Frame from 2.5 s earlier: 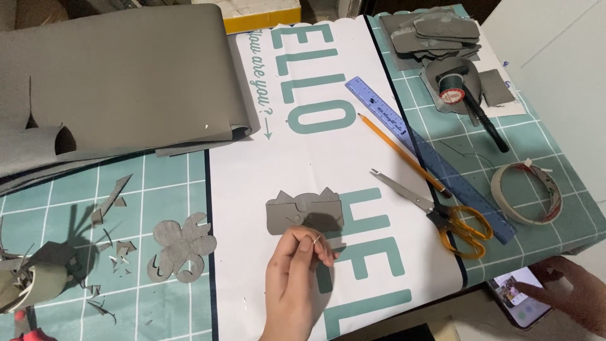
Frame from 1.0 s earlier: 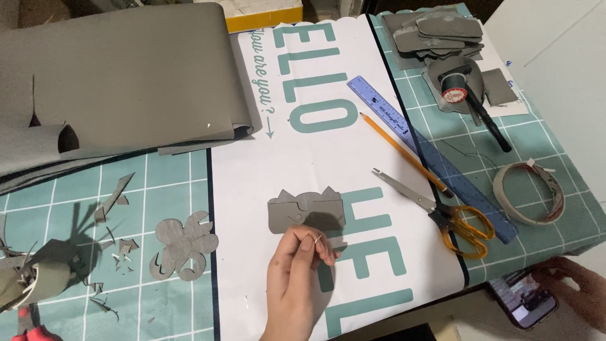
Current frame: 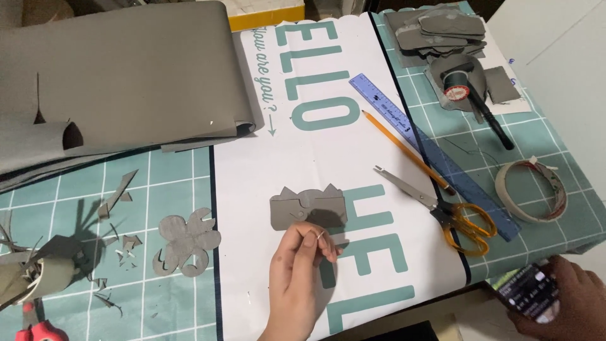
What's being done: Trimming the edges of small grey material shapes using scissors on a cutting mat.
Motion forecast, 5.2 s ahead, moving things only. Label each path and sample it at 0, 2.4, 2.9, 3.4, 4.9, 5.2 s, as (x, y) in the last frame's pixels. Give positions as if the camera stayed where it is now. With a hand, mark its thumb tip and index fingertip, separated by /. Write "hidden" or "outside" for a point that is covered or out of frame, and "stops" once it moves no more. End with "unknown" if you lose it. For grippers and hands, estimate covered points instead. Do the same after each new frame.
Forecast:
smartphone: (526, 292) hidden (522, 272) stops
tiny thin grey strip: (320, 235) (318, 229) (320, 229) (335, 235) (353, 236) (349, 238)
left hand: (310, 236)/(326, 251) (308, 227)/(324, 242) (311, 227)/(324, 245) (331, 241)/(338, 244) (345, 246)/(342, 246) (346, 241)/(346, 243)

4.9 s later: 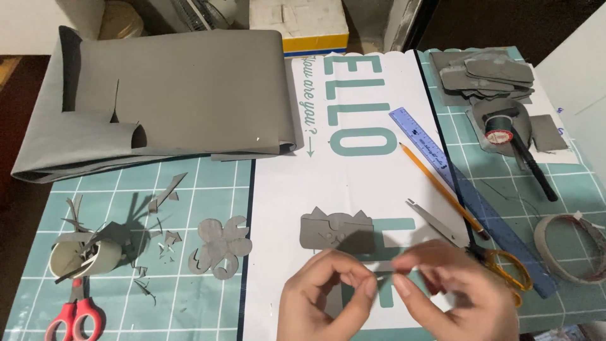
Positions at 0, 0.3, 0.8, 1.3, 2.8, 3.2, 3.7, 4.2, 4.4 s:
tiny thin grey strip: (383, 272) (381, 274) (385, 280) (379, 285) (328, 300) (337, 306) (315, 262) (319, 268) (320, 276)
left hand: (374, 281)/(372, 281) (379, 277)/(378, 279) (379, 286)/(382, 281) (375, 284)/(374, 282) (319, 306)/(320, 300) (324, 309)/(329, 308) (258, 305)/(258, 301) (257, 306)/(257, 302) (288, 299)/(286, 295)
right hand: (400, 277)/(401, 272) (387, 292)/(386, 272) (391, 292)/(392, 273) (389, 304)/(386, 276) (294, 288)/(289, 269) (305, 299)/(295, 271) (324, 266)/(316, 257) (330, 267)/(319, 246) (332, 281)/(324, 261)

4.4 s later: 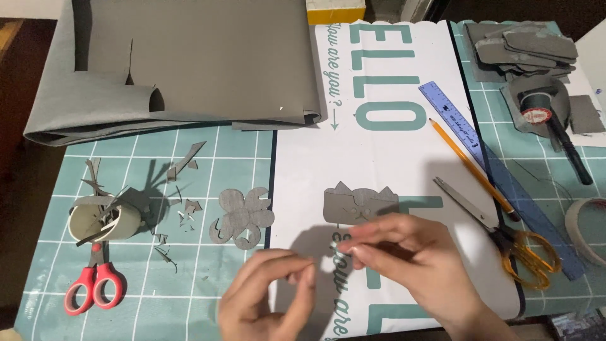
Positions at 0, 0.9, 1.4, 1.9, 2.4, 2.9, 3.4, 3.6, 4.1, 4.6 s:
tiny thin grey strip: (345, 248) (370, 262) (390, 276) (396, 277) (389, 269) (390, 274) (393, 277) (393, 276) (395, 276) (397, 272)
left hand: (314, 268)/(313, 264) (363, 269)/(361, 267) (390, 274)/(388, 271) (398, 276)/(393, 272) (395, 273)/(388, 268) (388, 272)/(386, 276) (396, 273)/(391, 279) (396, 273)/(390, 279) (403, 271)/(394, 263) (394, 262)/(389, 267)
right hand: (356, 254)/(349, 233) (400, 253)/(400, 265) (404, 275)/(405, 283) (405, 274)/(405, 276) (397, 269)/(395, 271) (398, 278)/(402, 245) (404, 279)/(404, 248) (402, 275)/(403, 243) (405, 277)/(406, 248) (402, 269)/(410, 243)

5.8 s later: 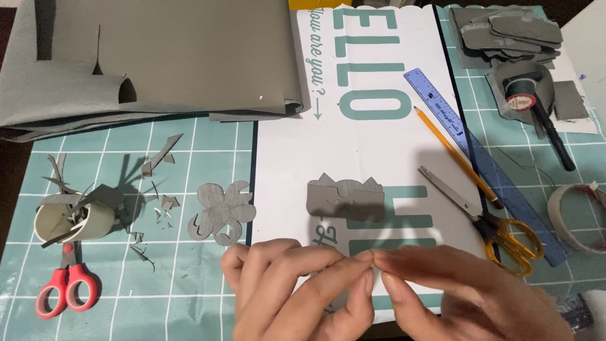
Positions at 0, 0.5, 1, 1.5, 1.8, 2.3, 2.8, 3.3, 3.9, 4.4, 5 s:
tiny thin grey strip: (374, 265) (377, 268) (377, 267) (382, 268) (382, 266) (381, 267) (381, 272) (379, 270) (368, 240) (374, 233) (372, 236)
left hand: (367, 259)/(366, 258) (370, 259)/(369, 256) (372, 260)/(371, 258) (372, 258)/(375, 258) (377, 258)/(375, 261) (372, 256)/(378, 266) (378, 262)/(372, 262) (375, 255)/(369, 259) (125, 229)/(125, 213) (186, 219)/(181, 224) (183, 217)/(186, 191)
right hand: (396, 292)/(389, 249) (388, 273)/(400, 242) (396, 284)/(409, 243) (403, 299)/(382, 261) (401, 301)/(391, 254) (392, 266)/(403, 253) (390, 272)/(400, 239) (387, 269)/(401, 242) (384, 246)/(380, 230) (387, 241)/(382, 231) (385, 246)/(380, 233)

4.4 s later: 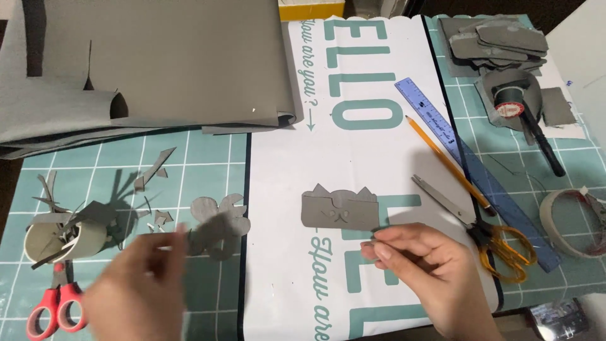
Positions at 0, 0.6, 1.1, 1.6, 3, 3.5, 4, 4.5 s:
tiny thin grey strip: (368, 243) (367, 246) (349, 247) (343, 229) (319, 217) (319, 215) (319, 208) (319, 208)
left hand: (179, 233)/(174, 239) (176, 232)/(179, 205) (345, 265)/(345, 254) (327, 234)/(326, 242) (318, 220)/(312, 235) (322, 244)/(324, 214) (309, 239)/(311, 201) (297, 227)/(300, 212)
right hand: (382, 250)/(377, 241) (380, 256)/(375, 243) (364, 255)/(363, 240) (366, 245)/(367, 223) (349, 237)/(331, 218) (351, 235)/(332, 221) (374, 228)/(360, 209) (353, 237)/(335, 216)

